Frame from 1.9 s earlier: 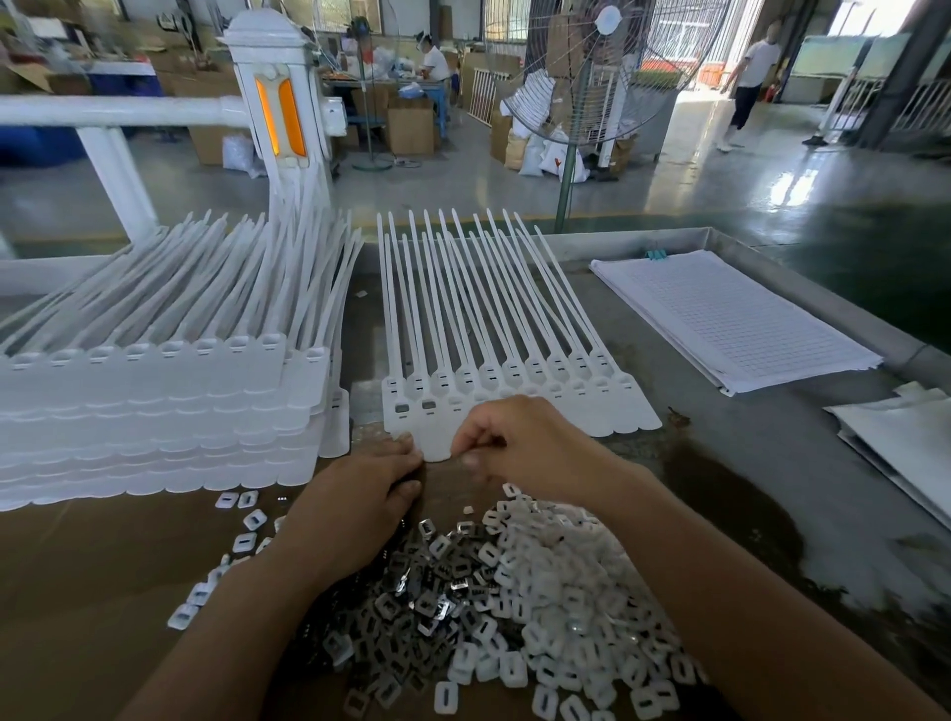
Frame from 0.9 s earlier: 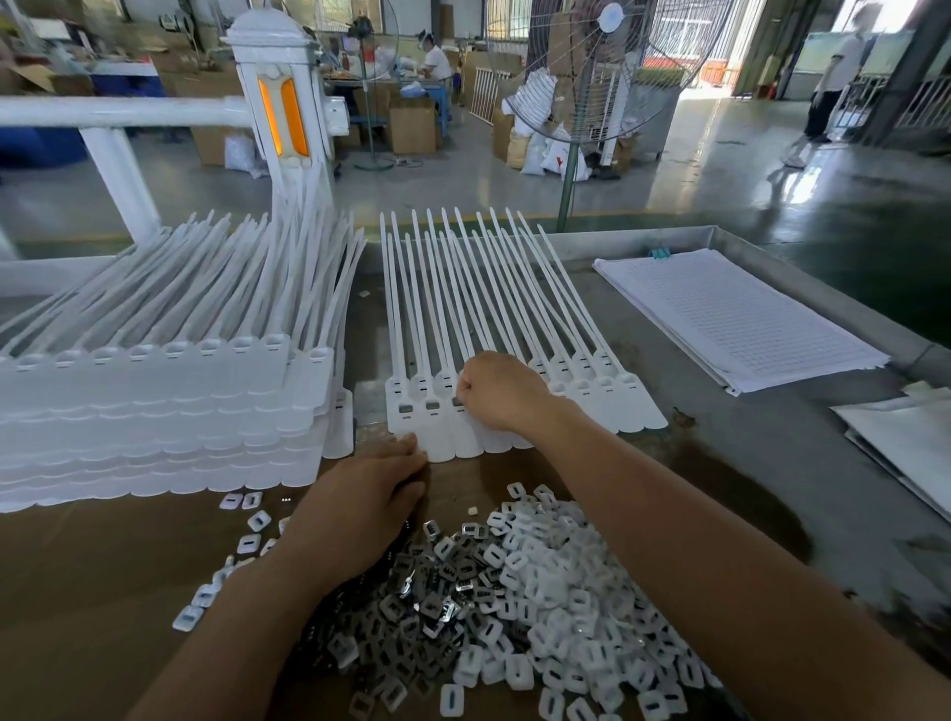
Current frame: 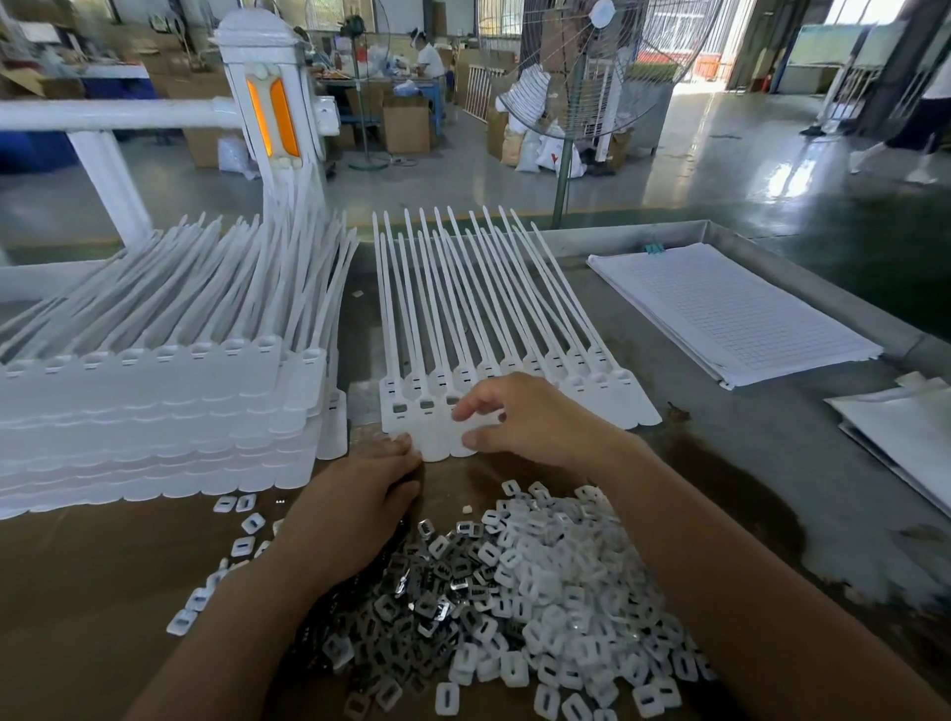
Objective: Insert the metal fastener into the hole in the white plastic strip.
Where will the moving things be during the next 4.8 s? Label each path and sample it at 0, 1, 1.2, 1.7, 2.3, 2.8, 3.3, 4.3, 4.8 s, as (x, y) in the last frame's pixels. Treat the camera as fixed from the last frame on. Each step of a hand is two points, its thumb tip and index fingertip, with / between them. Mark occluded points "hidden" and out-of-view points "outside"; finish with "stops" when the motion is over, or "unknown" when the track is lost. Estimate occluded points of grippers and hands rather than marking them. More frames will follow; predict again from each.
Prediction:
small metal fastener: hidden (456, 524) (458, 474) (496, 396) (477, 395) stops
small metal fastener: hidden hidden hidden hidden hidden hidden hidden (452, 477) (514, 387)
right hand: (455, 437)/(445, 417) (449, 512)/(440, 513) (457, 470)/(457, 477) (491, 403)/(488, 393) (477, 386)/(468, 392) (473, 393)/(471, 384) (478, 408)/(471, 398) (449, 476)/(447, 474) (507, 387)/(508, 387)

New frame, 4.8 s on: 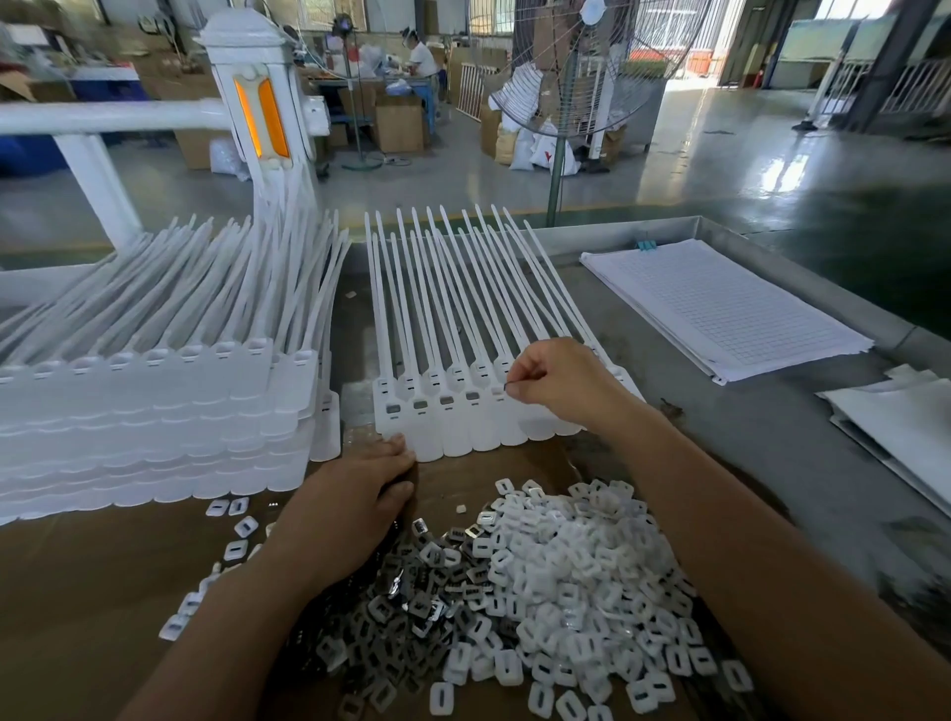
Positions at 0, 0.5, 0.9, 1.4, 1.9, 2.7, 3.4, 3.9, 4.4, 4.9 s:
small metal fastener: hidden hidden hidden hidden hidden (450, 534) (512, 383) (532, 379) (521, 385) (521, 386)
right hand: (500, 386)/(501, 386) (511, 382)/(515, 398) (509, 378)/(503, 385) (507, 386)/(488, 382) (479, 415)/(470, 411) (445, 516)/(452, 515) (506, 381)/(507, 386) (533, 382)/(527, 375) (529, 377)/(508, 382) (518, 378)/(511, 374)

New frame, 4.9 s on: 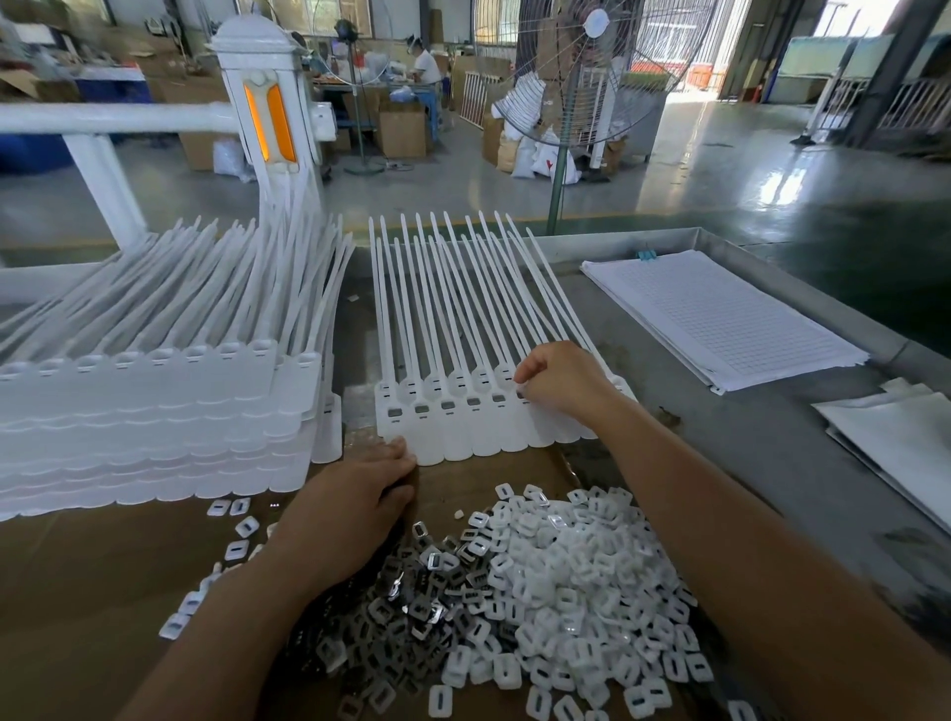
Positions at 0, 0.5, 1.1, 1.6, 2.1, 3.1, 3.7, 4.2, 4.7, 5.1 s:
small metal fastener: hidden hidden hidden hidden hidden (482, 529) (527, 398) (567, 376) (546, 391) (545, 389)
right hand: (518, 384)/(511, 381) (507, 418)/(497, 405) (455, 528)/(434, 524) (454, 534)/(453, 522) (483, 512)/(463, 517) (480, 525)/(461, 519) (516, 400)/(520, 405) (567, 378)/(562, 370) (545, 385)/(534, 388) (543, 383)/(538, 382)

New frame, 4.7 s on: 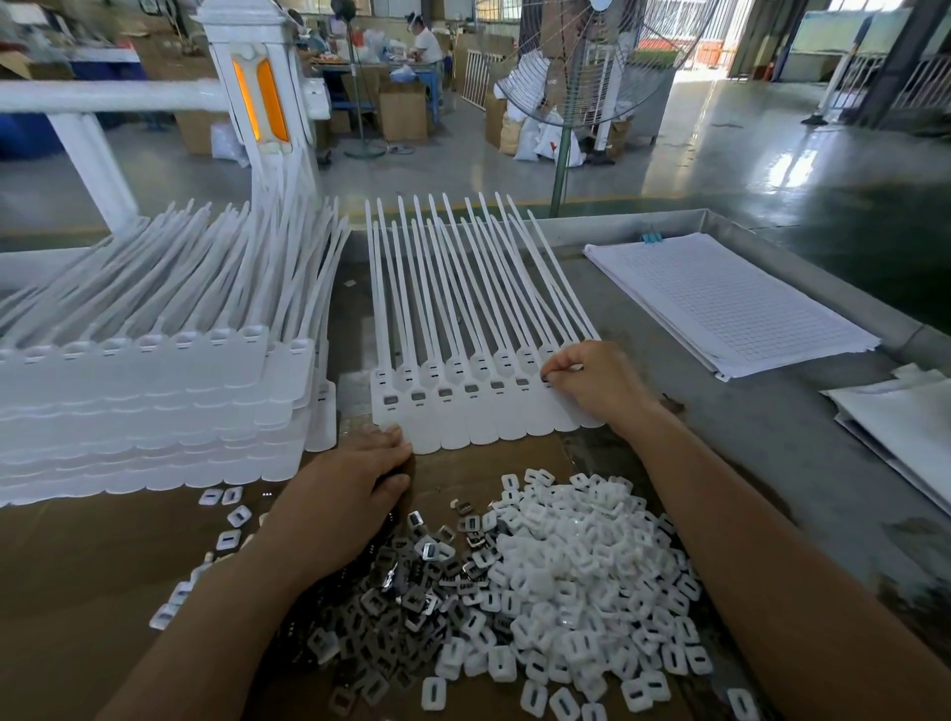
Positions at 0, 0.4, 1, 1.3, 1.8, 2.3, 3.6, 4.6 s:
small metal fastener: hidden hidden hidden hidden (455, 506) (518, 393) (569, 372) (570, 374)
right hand: (547, 372)/(534, 375) (544, 370)/(539, 369) (515, 384)/(510, 385) (457, 493)/(452, 487) (451, 495)/(456, 497) (505, 406)/(509, 390) (575, 362)/(563, 359) (455, 503)/(450, 498)

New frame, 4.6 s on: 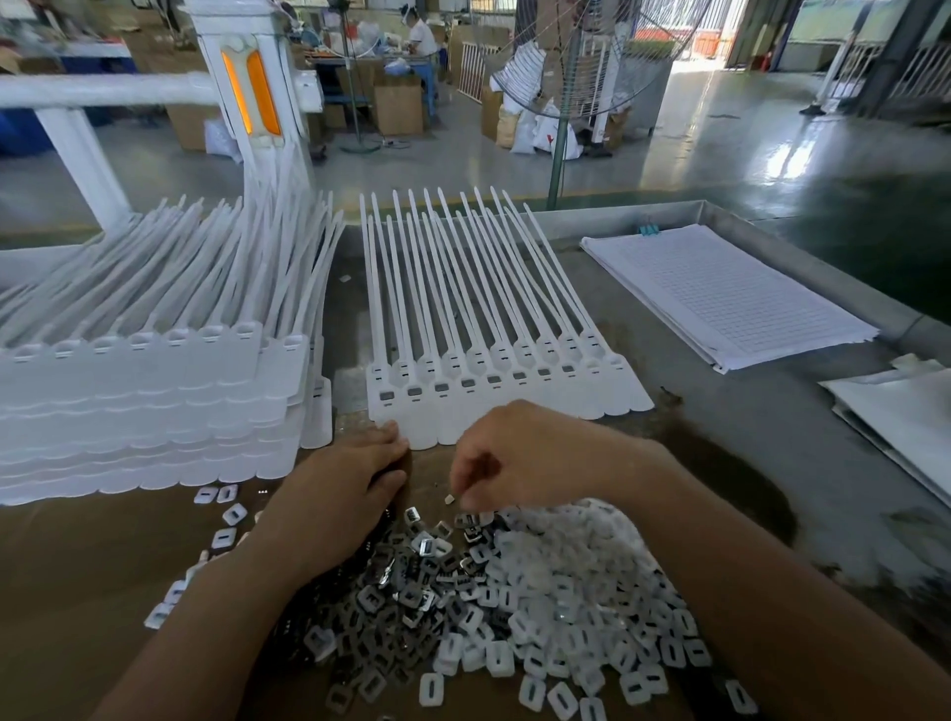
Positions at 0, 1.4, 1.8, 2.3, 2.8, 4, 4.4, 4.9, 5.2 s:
small metal fastener: (459, 502) (580, 348) (594, 357) (590, 365) stops
small metal fastener: hidden hidden hidden hidden hidden (450, 527) (454, 516) (466, 471) (477, 434)
right hand: (451, 501)/(447, 496) (577, 355)/(574, 344) (590, 355)/(588, 345) (593, 363)/(578, 362) (587, 365)/(583, 356) (452, 521)/(436, 513) (448, 509)/(448, 507) (456, 481)/(460, 468) (474, 455)/(467, 438)

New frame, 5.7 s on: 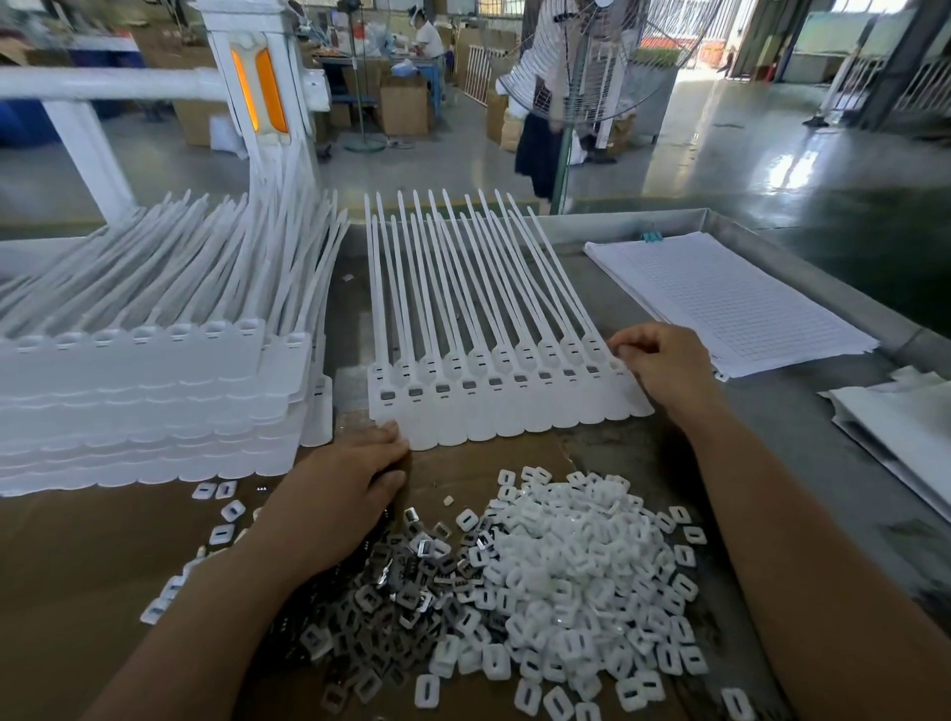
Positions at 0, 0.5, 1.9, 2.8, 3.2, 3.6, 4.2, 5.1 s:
small white plastic cap: hidden hidden (500, 459) (494, 430) (459, 422) (391, 389) (388, 397) (388, 397)
right hand: (620, 344)/(605, 338) (617, 365)/(603, 368) (488, 457)/(489, 454) (485, 445)/(476, 426) (455, 424)/(444, 422) (394, 387)/(383, 389) (397, 388)/(387, 400) (414, 400)/(396, 386)

